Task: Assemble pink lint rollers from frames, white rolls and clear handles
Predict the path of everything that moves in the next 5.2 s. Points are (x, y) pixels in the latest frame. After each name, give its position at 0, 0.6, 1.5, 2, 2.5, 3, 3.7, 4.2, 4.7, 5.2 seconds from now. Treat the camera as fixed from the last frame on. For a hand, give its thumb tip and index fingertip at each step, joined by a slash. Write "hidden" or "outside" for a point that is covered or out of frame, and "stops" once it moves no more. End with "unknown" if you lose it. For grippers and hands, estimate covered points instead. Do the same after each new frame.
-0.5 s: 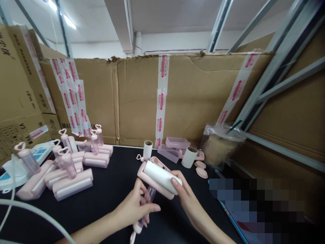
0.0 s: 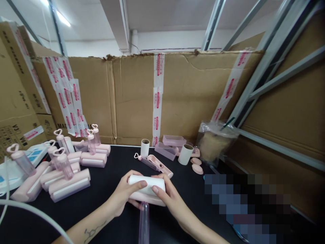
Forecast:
pink roller frame with clear handle: (146, 199) (144, 196) (143, 202) (145, 203) (139, 194) (147, 175) (137, 165) (142, 170) (142, 169) (140, 171)
white lint roll: (147, 184) (144, 182) (145, 187) (145, 187) (140, 181) (152, 165) (143, 158) (148, 162) (149, 163) (149, 168)
translucent roller cover: (173, 140) (173, 140) (173, 140) (173, 140) (173, 140) (173, 140) (171, 141) (176, 130) (170, 156) (161, 166)
left hand: (146, 180)/(142, 177) (142, 177)/(137, 179) (143, 181)/(138, 181) (144, 183)/(138, 181) (141, 181)/(133, 175) (142, 184)/(138, 177) (135, 173)/(129, 170) (139, 178)/(133, 173) (139, 178)/(134, 175) (134, 178)/(135, 172)
right hand: (154, 184)/(154, 182) (161, 178)/(155, 181) (159, 182)/(160, 191) (160, 181)/(167, 191) (155, 193)/(154, 185) (164, 173)/(161, 173) (163, 142)/(161, 138) (177, 132)/(172, 119) (177, 160)/(178, 149) (164, 175)/(161, 160)

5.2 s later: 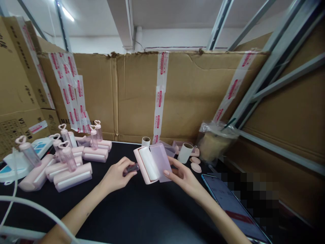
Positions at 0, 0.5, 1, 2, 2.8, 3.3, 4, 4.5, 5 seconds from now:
pink roller frame with clear handle: (141, 167) (141, 168) (142, 170) (141, 166) (142, 182) (148, 164) (123, 134) (119, 140) (120, 141)
white lint roll: (149, 163) (150, 168) (151, 170) (151, 165) (151, 185) (150, 174) (123, 140) (118, 145) (119, 145)
translucent roller cover: (161, 162) (161, 163) (163, 166) (160, 164) (154, 186) (151, 177) (123, 142) (118, 146) (119, 147)
left hand: (135, 172)/(136, 167) (134, 172)/(136, 166) (135, 173)/(136, 167) (134, 169)/(135, 163) (134, 179)/(139, 173) (138, 179)/(135, 160) (115, 151)/(113, 142) (121, 156)/(123, 150) (139, 161)/(141, 157)
right hand: (164, 170)/(161, 156) (164, 173)/(161, 155) (167, 174)/(160, 157) (163, 173)/(159, 156) (157, 188)/(148, 168) (157, 178)/(154, 157) (129, 138)/(128, 134) (124, 144)/(123, 140) (146, 149)/(144, 142)

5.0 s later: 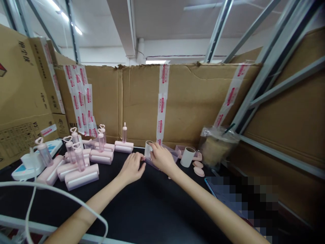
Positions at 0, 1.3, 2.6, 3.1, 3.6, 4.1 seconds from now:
pink roller frame: hidden (158, 164) (159, 168) (157, 171) (156, 179) (154, 193)
clear handle with heart loop: (150, 162) (144, 165) (145, 172) (142, 175) (143, 174) (144, 183)
left hand: (143, 162)/(144, 159) (143, 169)/(145, 162) (147, 175)/(148, 181) (147, 175)/(149, 187) (143, 183)/(140, 180) (141, 180)/(141, 164)
right hand: (149, 152)/(147, 145) (161, 172)/(155, 158) (161, 175)/(153, 165) (160, 178)/(152, 170) (155, 179)/(152, 180) unknown

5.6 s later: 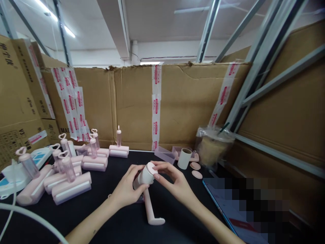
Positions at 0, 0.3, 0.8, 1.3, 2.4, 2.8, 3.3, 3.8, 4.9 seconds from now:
pink roller frame: (150, 207) (150, 207) (150, 207) (150, 207) (150, 207) (150, 207) (150, 207) (141, 169) (144, 174)
clear handle with heart loop: (129, 199) (129, 199) (129, 199) (129, 199) (129, 199) (129, 199) (129, 199) (127, 187) (134, 185)
white lint roll: (146, 176) (146, 177) (144, 176) (139, 169) (139, 167) (137, 168) (152, 164) (164, 153) (151, 163)
pink round end cap: (152, 168) (154, 170) (149, 165) (135, 158) hidden hidden hidden hidden hidden
pink round end cap: (197, 174) (197, 174) (193, 173) (191, 173) (153, 166) (150, 166) hidden hidden hidden
left hand: (146, 185)/(147, 168) (146, 186)/(149, 168) (144, 182)/(142, 160) (141, 173)/(132, 158) (134, 164)/(130, 162) (133, 165)/(127, 164) (143, 198)/(139, 167) (141, 179)/(133, 174) (147, 185)/(138, 179)
right hand: (156, 175)/(154, 170) (158, 175)/(154, 169) (168, 172)/(162, 162) (187, 171)/(187, 167) (156, 172)/(156, 165) (152, 177)/(147, 167) (163, 163)/(158, 159) (176, 154)/(173, 148) (162, 163)/(157, 163)

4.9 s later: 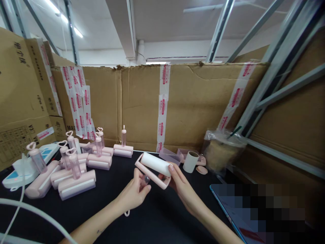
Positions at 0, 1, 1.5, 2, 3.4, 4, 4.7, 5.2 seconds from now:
pink roller frame: (151, 176) (146, 188) (147, 188) (150, 190) (151, 184) (138, 157) (138, 157) (150, 167)
clear handle with heart loop: (141, 186) (137, 213) (141, 214) (147, 218) (151, 213) (131, 174) (128, 169) (141, 183)
white lint roll: (157, 164) (145, 174) (146, 175) (148, 176) (150, 174) (139, 149) (141, 150) (152, 160)
translucent roller cover: (169, 156) (169, 156) (169, 156) (169, 156) (169, 156) (168, 157) (160, 175) (164, 190)
left hand: (153, 186)/(143, 180) (140, 164)/(139, 166) (140, 166)/(139, 169) (143, 168)/(141, 174) (141, 167)/(140, 168) (139, 165)/(135, 166) (136, 164)/(132, 163) (150, 179)/(145, 178)
right hand: (169, 166)/(163, 165) (162, 173)/(160, 186) (160, 171)/(161, 185) (159, 168)/(163, 180) (161, 172)/(161, 179) (168, 156)/(167, 150) (170, 169)/(168, 169) (170, 167)/(164, 167)

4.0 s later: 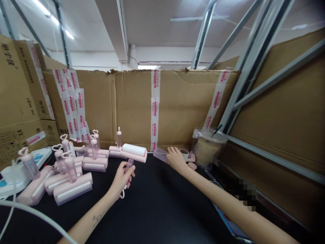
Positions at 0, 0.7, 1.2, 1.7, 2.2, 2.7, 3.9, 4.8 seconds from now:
pink roller frame: (133, 157) (132, 156) (143, 165) (152, 188) (152, 187) (154, 189) (149, 168) (141, 148)
clear handle with heart loop: (127, 172) (123, 168) (134, 181) (138, 186) (139, 186) (141, 188) (149, 150) (143, 139)
white lint roll: (134, 149) (135, 149) (146, 158) (161, 187) (162, 186) (163, 187) (149, 177) (140, 153)
translucent roller cover: (161, 155) (154, 171) (158, 185) (174, 183) (173, 184) (171, 186) (149, 180) (140, 155)
left hand: (134, 164)/(130, 165) (132, 163)/(128, 163) (145, 176)/(141, 176) (143, 191)/(147, 184) (144, 188)/(147, 181) (145, 190)/(147, 185) (142, 182)/(136, 163) (139, 183)/(137, 166)
right hand: (161, 154)/(160, 149) (163, 166)/(161, 166) (162, 163)/(157, 164) (165, 161)/(160, 160) (166, 162)/(160, 161) (163, 164)/(158, 166) (159, 178)/(155, 167) (144, 149)/(144, 145)

